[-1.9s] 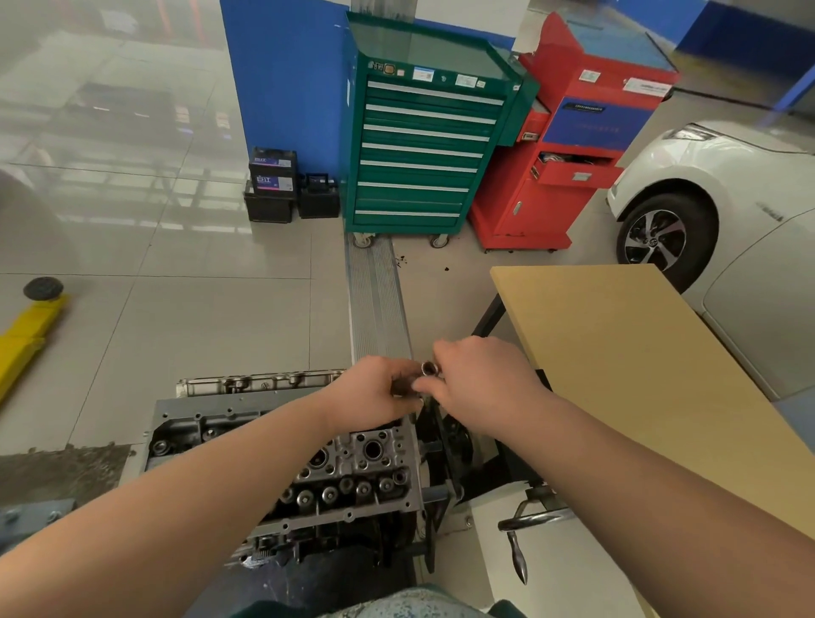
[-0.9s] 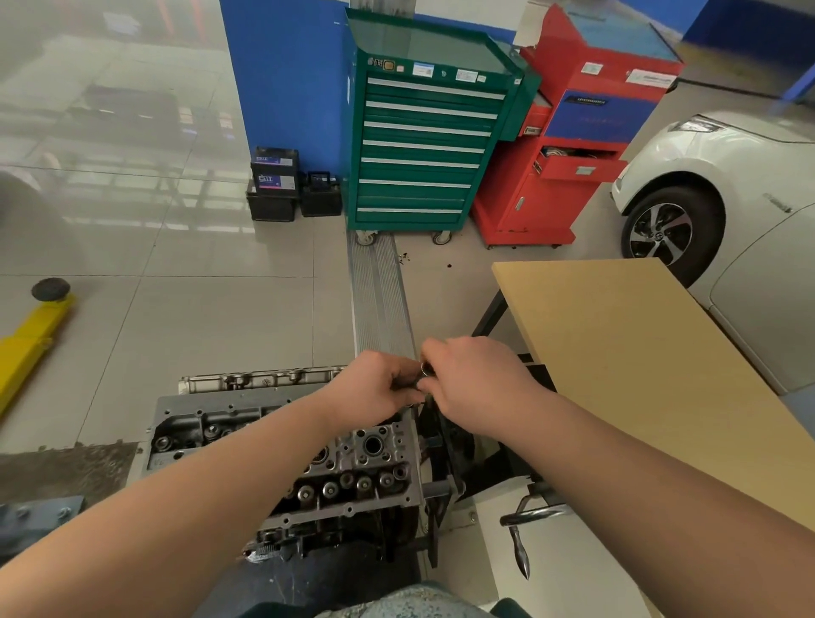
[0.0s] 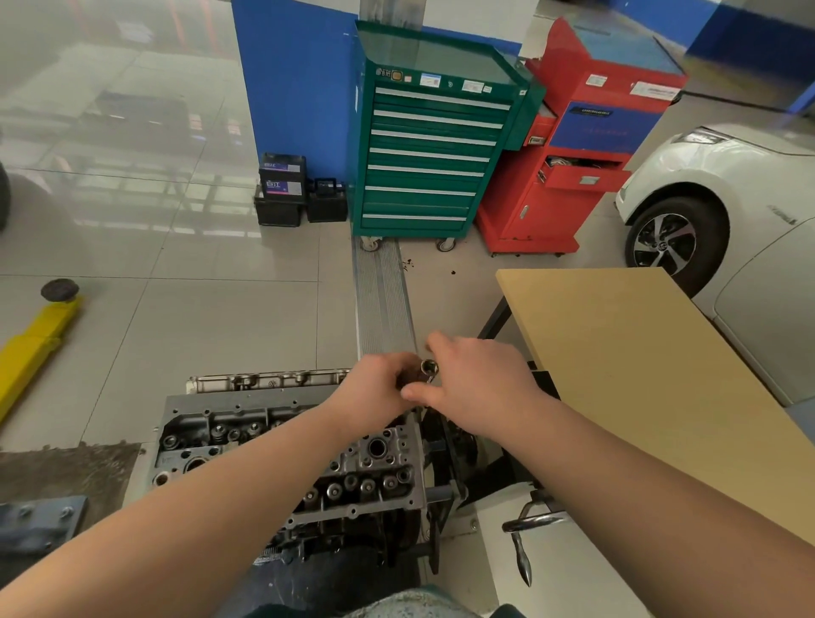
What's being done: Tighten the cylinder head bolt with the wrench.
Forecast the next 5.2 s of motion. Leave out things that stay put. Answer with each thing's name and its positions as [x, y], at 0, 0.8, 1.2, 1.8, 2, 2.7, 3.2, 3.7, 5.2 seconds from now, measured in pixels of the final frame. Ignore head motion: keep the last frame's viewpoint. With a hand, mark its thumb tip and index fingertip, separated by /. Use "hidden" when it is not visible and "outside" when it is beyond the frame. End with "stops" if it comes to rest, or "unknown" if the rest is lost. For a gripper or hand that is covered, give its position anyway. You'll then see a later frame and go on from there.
metal socket wrench extension: [427, 373] [419, 380] [417, 388] [377, 382] [361, 395] [362, 373] [363, 375] [358, 363] [360, 379]
left hand: [422, 393]/[424, 382] [417, 397]/[414, 397] [380, 399]/[383, 359] [332, 460]/[306, 390] [331, 461]/[306, 390] [363, 394]/[371, 388] [371, 395]/[372, 388] [376, 398]/[367, 385] [361, 398]/[365, 386]
right hand: [404, 379]/[430, 356] [411, 376]/[426, 365] [413, 381]/[411, 364] [388, 369]/[387, 352] [366, 378]/[361, 363] [332, 379]/[343, 352] [356, 375]/[352, 362] [336, 368]/[364, 355] [352, 387]/[357, 363]

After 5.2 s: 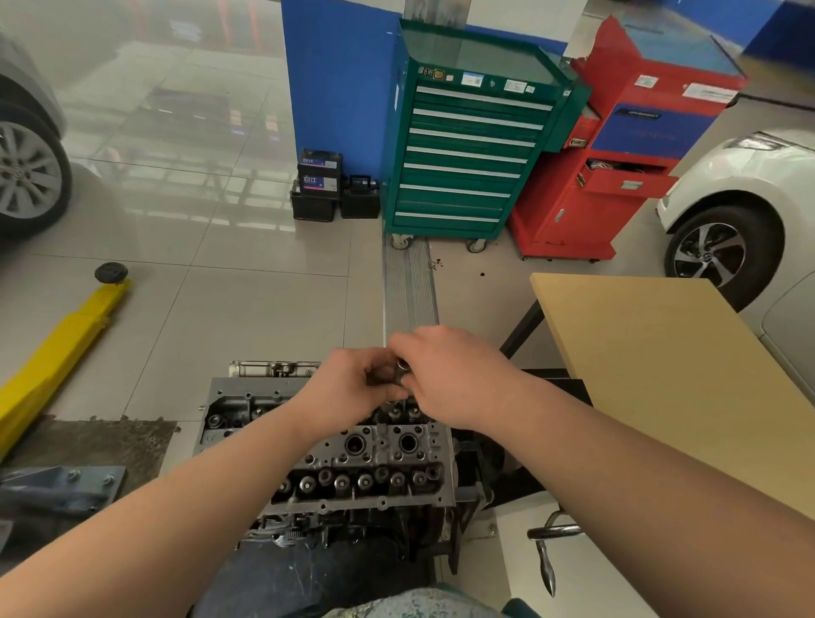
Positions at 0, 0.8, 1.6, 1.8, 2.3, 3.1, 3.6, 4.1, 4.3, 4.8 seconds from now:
left hand: [398, 392]/[404, 380] [406, 403]/[406, 378] [395, 391]/[402, 381] [404, 400]/[410, 382] [402, 391]/[410, 383] [406, 400]/[412, 386] [397, 396]/[397, 396] [401, 398]/[400, 392] [403, 395]/[403, 387] [397, 393]/[393, 391]
right hand: [393, 380]/[398, 357] [383, 366]/[418, 359] [385, 380]/[397, 355] [376, 369]/[414, 360] [389, 369]/[401, 354] [385, 364]/[414, 362] [374, 377]/[405, 357] [397, 381]/[397, 360] [380, 367]/[416, 360] [390, 385]/[395, 357]

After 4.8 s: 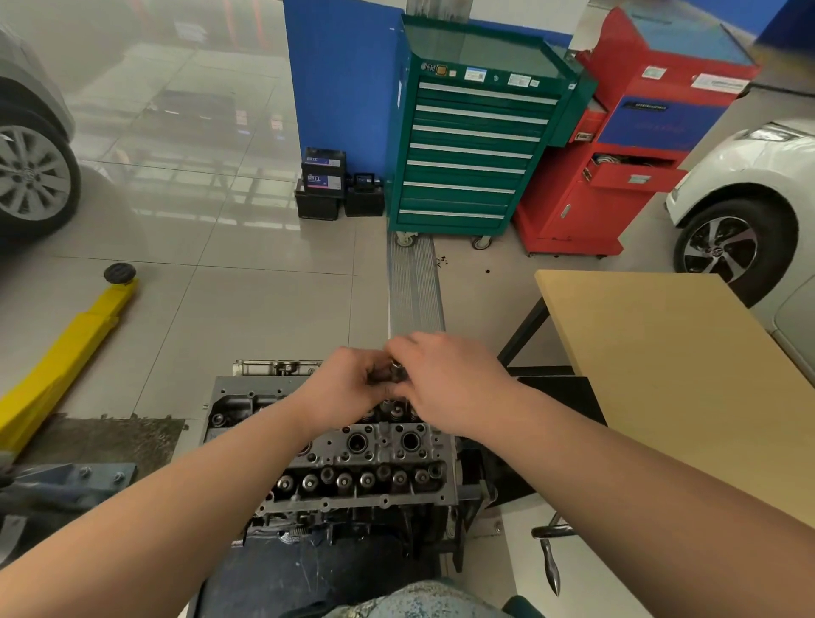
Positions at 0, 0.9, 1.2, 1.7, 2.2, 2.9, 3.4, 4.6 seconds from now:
metal socket wrench extension: [395, 373] [399, 372] [395, 374] [401, 371] [399, 367] [398, 363] [391, 372] [329, 373]
left hand: [398, 391]/[394, 390] [409, 402]/[415, 383] [395, 394]/[390, 389] [412, 405]/[407, 390] [397, 392]/[396, 388] [402, 391]/[396, 391] [398, 395]/[386, 398] [321, 439]/[327, 403]
right hand: [390, 384]/[395, 356] [388, 374]/[406, 361] [395, 377]/[394, 360] [384, 372]/[411, 361] [380, 380]/[402, 355] [378, 373]/[413, 360] [394, 374]/[393, 355] [341, 357]/[324, 338]

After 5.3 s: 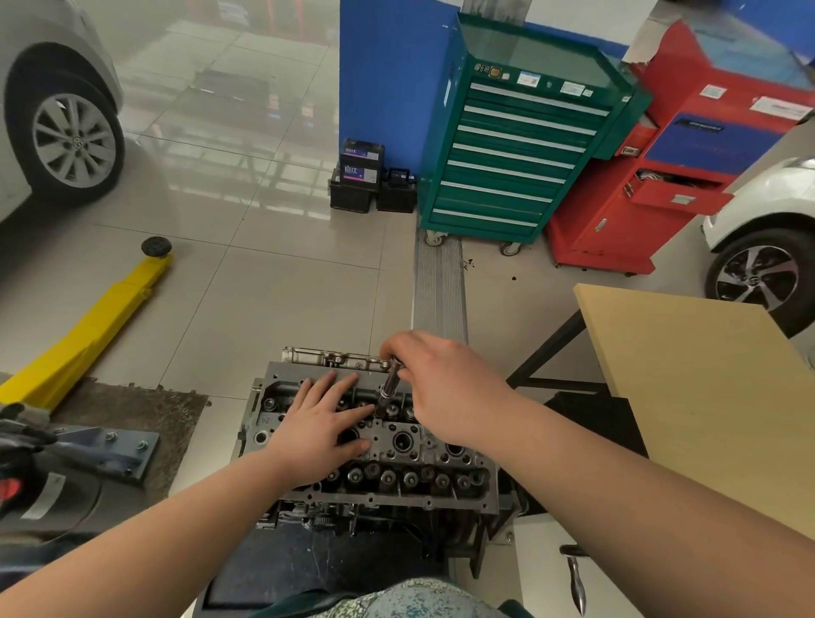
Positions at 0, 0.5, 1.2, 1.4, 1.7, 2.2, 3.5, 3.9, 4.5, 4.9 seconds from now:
metal socket wrench extension: [390, 382] [397, 365] [398, 366] [395, 362] [400, 361] [398, 367] [401, 366] [395, 366] stops
left hand: [371, 437]/[374, 397] [402, 391]/[407, 390] [399, 386]/[409, 368] [395, 389]/[398, 392] [393, 384]/[401, 374] [414, 390]/[409, 381] [401, 390]/[404, 368] [399, 403]/[404, 382] [396, 390]/[403, 375] [397, 395]/[399, 383]
right hand: [405, 375]/[382, 350] [398, 372]/[395, 348] [396, 375]/[400, 350] [373, 378]/[403, 351] [371, 369]/[410, 352] [398, 369]/[398, 353] [397, 379]/[399, 355] [387, 373]/[407, 354] [390, 379]/[389, 352] [386, 370]/[403, 352]

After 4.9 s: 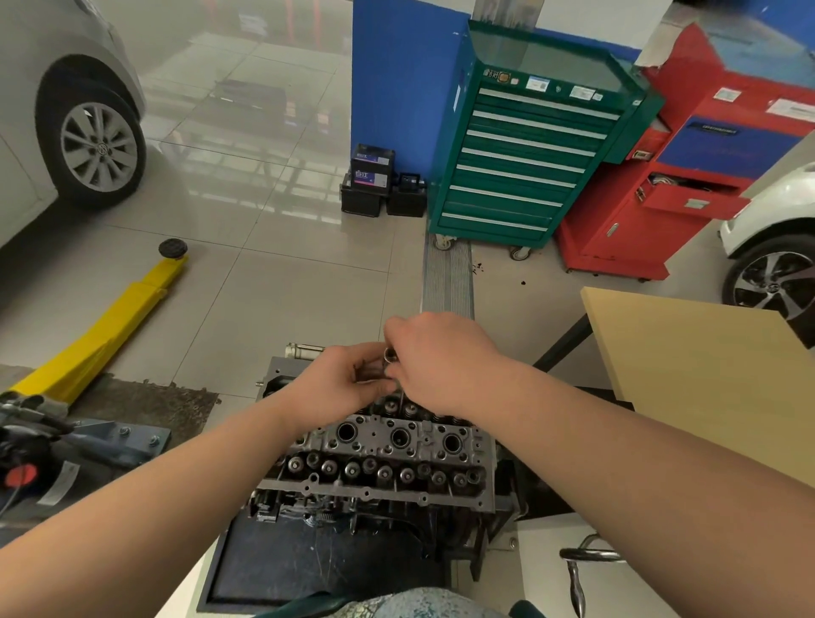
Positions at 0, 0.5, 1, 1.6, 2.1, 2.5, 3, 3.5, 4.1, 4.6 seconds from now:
metal socket wrench extension: [388, 359] [389, 368] [394, 361] [391, 361] [385, 369] [389, 365] [379, 362] [384, 368] [380, 367] [377, 374]
left hand: [392, 389]/[395, 378] [390, 394]/[390, 388] [399, 397]/[401, 377] [395, 394]/[391, 390] [389, 388]/[387, 380] [388, 394]/[388, 389] [388, 386]/[377, 387] [386, 386]/[386, 386] [396, 398]/[390, 381] [392, 391]/[382, 392]
right hand: [380, 363]/[397, 346] [366, 376]/[387, 352] [373, 360]/[410, 355] [375, 365]/[408, 351] [378, 380]/[386, 354] [379, 371]/[403, 359] [376, 380]/[382, 347] [388, 372]/[393, 352] [383, 370]/[384, 351] [376, 365]/[392, 354]

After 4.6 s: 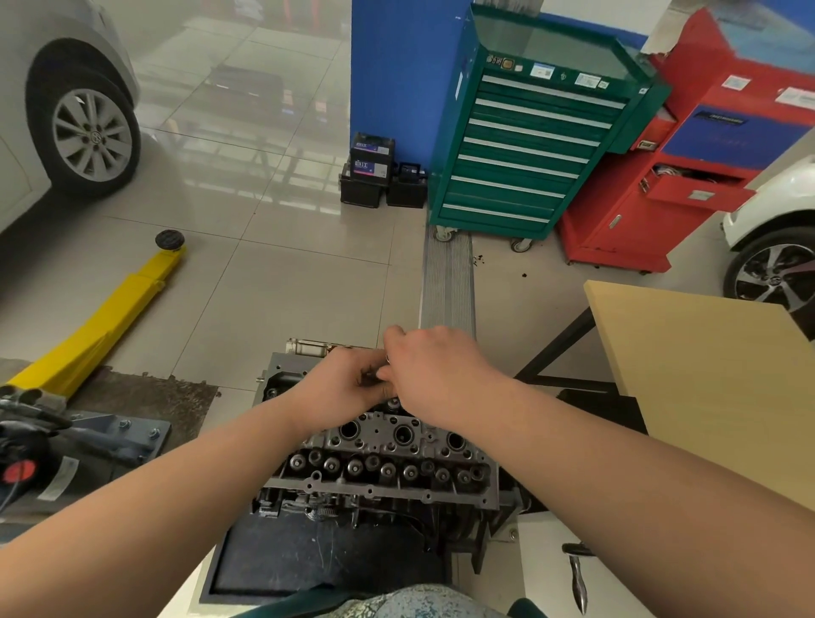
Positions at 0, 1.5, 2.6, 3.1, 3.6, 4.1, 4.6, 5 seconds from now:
metal socket wrench extension: [381, 372] [315, 367] [322, 344] [324, 352] [320, 359] [319, 351] [322, 343] [325, 348]
left hand: [396, 389]/[387, 391] [298, 425]/[302, 387] [337, 380]/[328, 373] [336, 379]/[328, 377] [339, 383]/[339, 361] [329, 366]/[334, 355] [338, 374]/[339, 352] [337, 378]/[336, 358]
right hand: [380, 363]/[396, 351] [335, 349]/[318, 333] [285, 348]/[335, 340] [310, 361]/[315, 342] [300, 345]/[344, 349] [315, 362]/[312, 338] [304, 339]/[334, 325] [286, 349]/[305, 307]

